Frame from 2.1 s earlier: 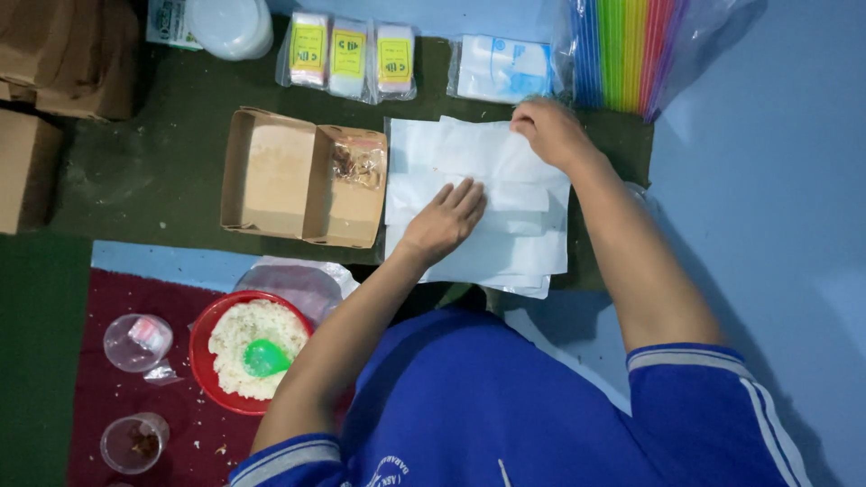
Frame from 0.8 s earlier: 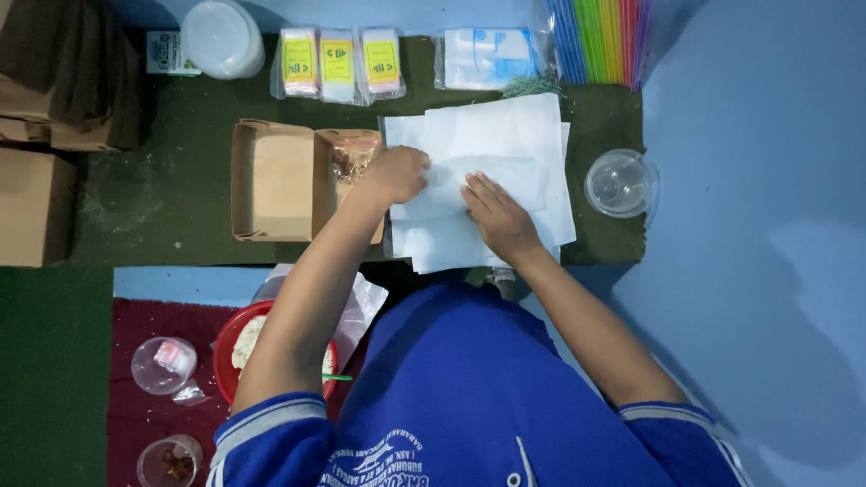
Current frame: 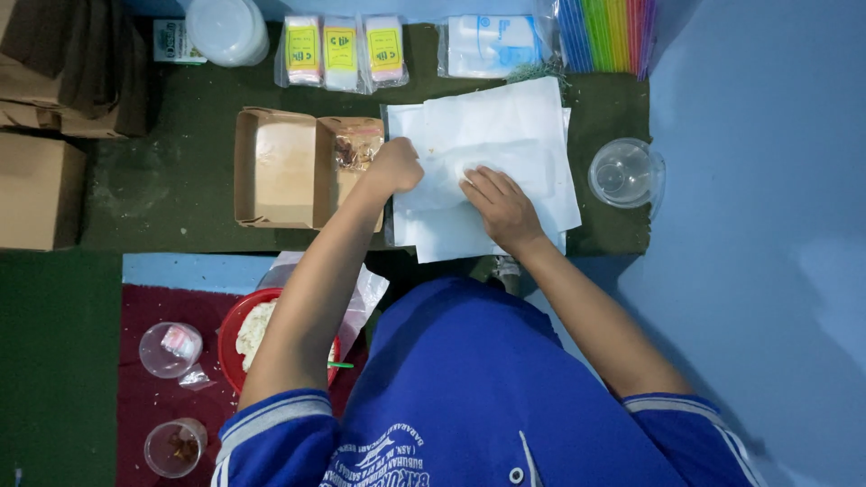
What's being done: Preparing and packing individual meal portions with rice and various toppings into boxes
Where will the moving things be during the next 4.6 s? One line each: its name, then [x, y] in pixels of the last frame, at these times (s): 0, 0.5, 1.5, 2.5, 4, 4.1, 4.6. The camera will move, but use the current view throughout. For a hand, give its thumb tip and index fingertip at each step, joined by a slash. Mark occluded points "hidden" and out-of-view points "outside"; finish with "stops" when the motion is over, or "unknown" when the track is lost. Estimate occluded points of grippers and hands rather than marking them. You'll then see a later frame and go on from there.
white paper-wrapped rice packet: [474, 176] [481, 174] [497, 180] [495, 172] [468, 176] stops
left hand: [411, 178]/[406, 165] [423, 182]/[400, 174] [479, 182]/[480, 177] [478, 191]/[480, 166] [474, 195]/[473, 161] [476, 193]/[475, 165] [478, 167]/[466, 159]
right hand: [473, 195]/[461, 184] [476, 195]/[464, 189] [485, 161]/[493, 145] [497, 147]/[498, 138] [472, 170]/[478, 167] [470, 173]/[476, 165] [458, 209]/[452, 198]

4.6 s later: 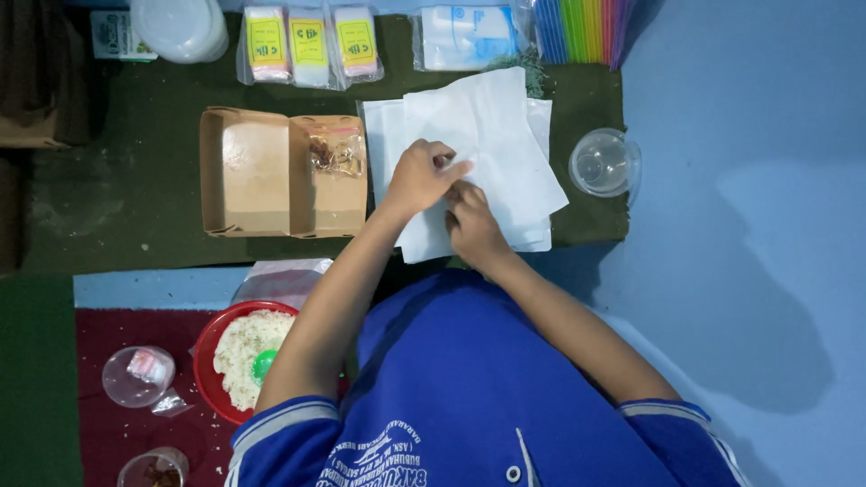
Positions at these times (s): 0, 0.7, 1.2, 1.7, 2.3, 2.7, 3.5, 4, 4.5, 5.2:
white paper-wrapped rice packet: [457, 176] [457, 172] [452, 172] [463, 160] [475, 144] [483, 159] [446, 207] [350, 190] [339, 182] [332, 184]
left hand: [467, 165]/[453, 156] [446, 153]/[442, 151] [434, 161]/[419, 153] [431, 153]/[433, 149] [469, 156]/[458, 128] [487, 218]/[501, 198] [449, 204]/[429, 180] [351, 188]/[329, 177] [338, 183]/[315, 181] [329, 214]/[337, 191]
right hand: [448, 209]/[441, 198] [488, 176]/[493, 146] [451, 175]/[470, 162] [462, 158]/[476, 142] [485, 138]/[469, 123] [508, 124]/[470, 126] [453, 188]/[451, 174] [416, 190]/[423, 173] [423, 193]/[427, 178] [391, 225]/[388, 183]

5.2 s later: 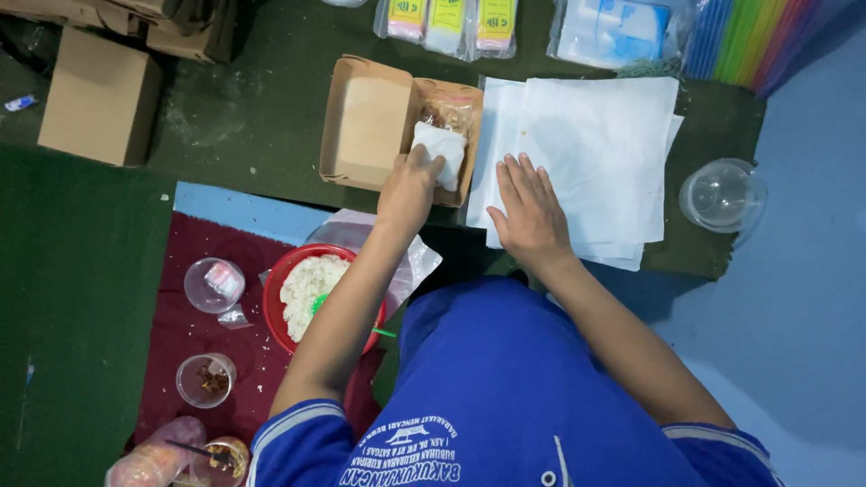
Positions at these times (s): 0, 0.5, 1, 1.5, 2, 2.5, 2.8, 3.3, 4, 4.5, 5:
brown cardboard meal box: [402, 130] [402, 130] [417, 123] [437, 137] [436, 137] [434, 138] [433, 137] [436, 142] [437, 140] [387, 132] [299, 116]
left hand: [427, 182]/[440, 161] [359, 151]/[349, 129] [374, 184]/[361, 145] [440, 205]/[460, 184] [450, 206]/[464, 177] [461, 214]/[447, 172] [462, 208]/[446, 172] [458, 211]/[433, 174] [458, 205]/[418, 168] [404, 194]/[367, 160] [323, 178]/[279, 145]
right hand: [486, 207]/[498, 165] [460, 228]/[451, 183] [462, 226]/[458, 182] [463, 227]/[467, 188] [468, 226]/[470, 183] [475, 193]/[456, 154] [447, 142]/[460, 98] [452, 165]/[460, 119] [478, 219]/[484, 180] [512, 232]/[529, 193] [505, 226]/[522, 189]

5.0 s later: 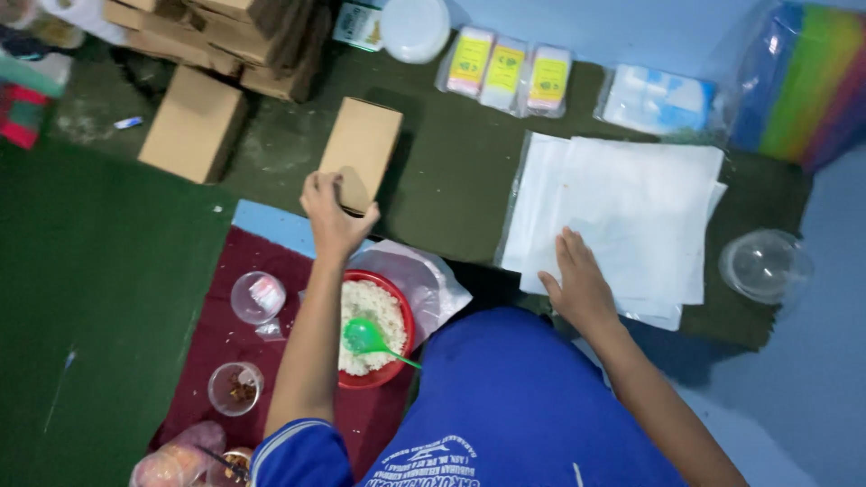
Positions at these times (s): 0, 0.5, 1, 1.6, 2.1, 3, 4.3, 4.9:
translucent plastic sheet: [413, 281] [413, 281] [413, 281] [413, 281] [395, 279] [543, 222] [609, 225] [603, 211]
clear plastic cup: [763, 266] [763, 266] [763, 266] [763, 266] [763, 266] [763, 266] [671, 222] [627, 210]
left hand: [372, 210]/[339, 178] [373, 206]/[340, 175] [508, 273]/[506, 254] [342, 382]/[311, 385] [349, 375]/[340, 371] [458, 273]/[447, 253] [541, 215]/[541, 188] [529, 220]/[522, 200]
right hand: [539, 273]/[559, 238] [546, 273]/[568, 239] [567, 273]/[590, 245] [449, 299]/[466, 277] [428, 303]/[443, 300] [622, 252]/[633, 253] [673, 256]/[674, 248] [620, 252]/[625, 242]

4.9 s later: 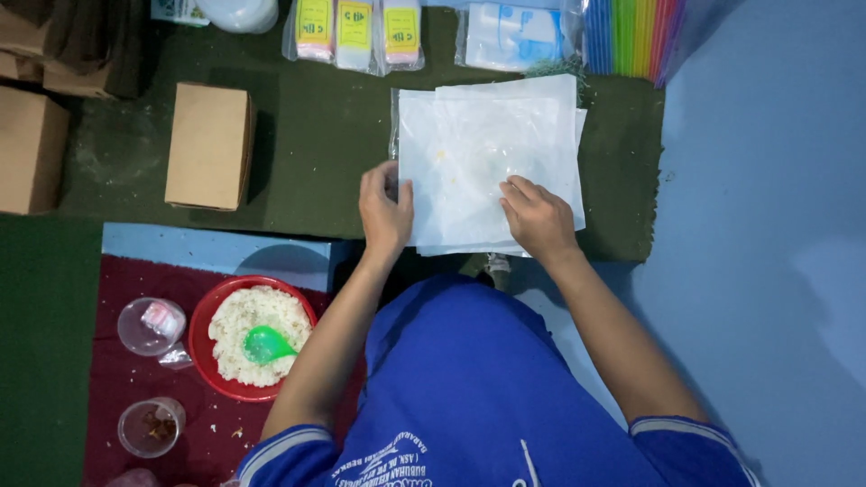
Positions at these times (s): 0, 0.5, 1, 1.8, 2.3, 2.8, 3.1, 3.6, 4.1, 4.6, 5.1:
brown cardboard meal box: [210, 146] [210, 146] [210, 146] [210, 146] [201, 158] [198, 165] [197, 161] [205, 167] stops
left hand: [407, 184]/[394, 164] [432, 256]/[421, 223] [432, 246]/[414, 207] [256, 216]/[195, 193] [239, 217]/[155, 191] [233, 221]/[145, 197] [227, 222]/[144, 198] [203, 316]/[171, 310] [267, 431]/[250, 432] outside [252, 481]/[238, 482]
right hand: [499, 198]/[501, 187] [503, 208]/[520, 188] [500, 227]/[539, 193] [420, 251]/[422, 249] [274, 217]/[262, 209] [191, 153]/[181, 106] [197, 213]/[170, 171] [261, 251]/[232, 212] [304, 329]/[271, 310] [302, 353]/[268, 335] [300, 341]/[279, 309]

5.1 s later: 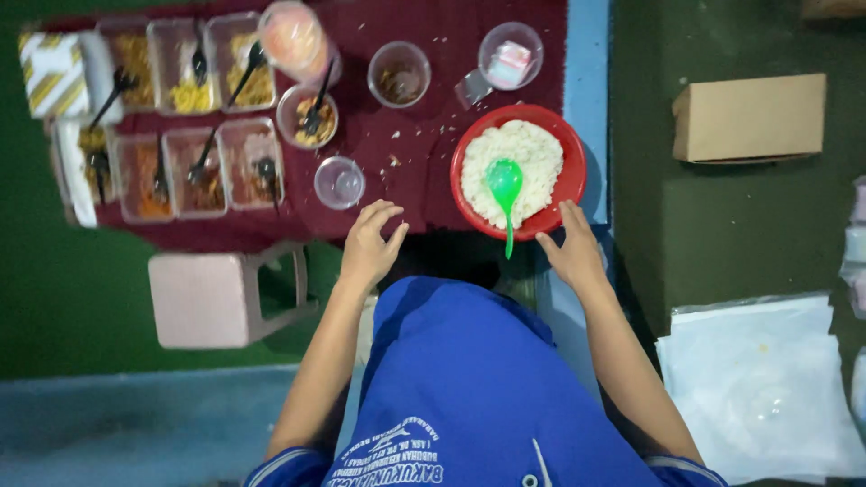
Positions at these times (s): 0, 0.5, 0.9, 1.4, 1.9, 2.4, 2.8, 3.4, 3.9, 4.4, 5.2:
clear plastic cup: [766, 403] [766, 403] [766, 403] [752, 418] [776, 409] [602, 234] [435, 196] [417, 186] [410, 178] stops
left hand: [405, 225]/[401, 210] [474, 175]/[484, 157] [565, 239]/[591, 220] [566, 249]/[585, 235] [545, 243]/[561, 229] [489, 234]/[498, 213] [416, 230]/[406, 192] [393, 218]/[394, 189] [394, 215]/[392, 203] [393, 221]/[392, 213] [400, 230]/[395, 221]
right hand: [537, 236]/[562, 205] [569, 242]/[605, 218] [697, 365]/[723, 367] [717, 409]/[723, 410] [754, 415]/[761, 426] [600, 256]/[597, 257] [450, 215]/[441, 213] [421, 203]/[411, 196] [408, 203]/[407, 189] [410, 254]/[413, 244] [420, 250]/[422, 234]

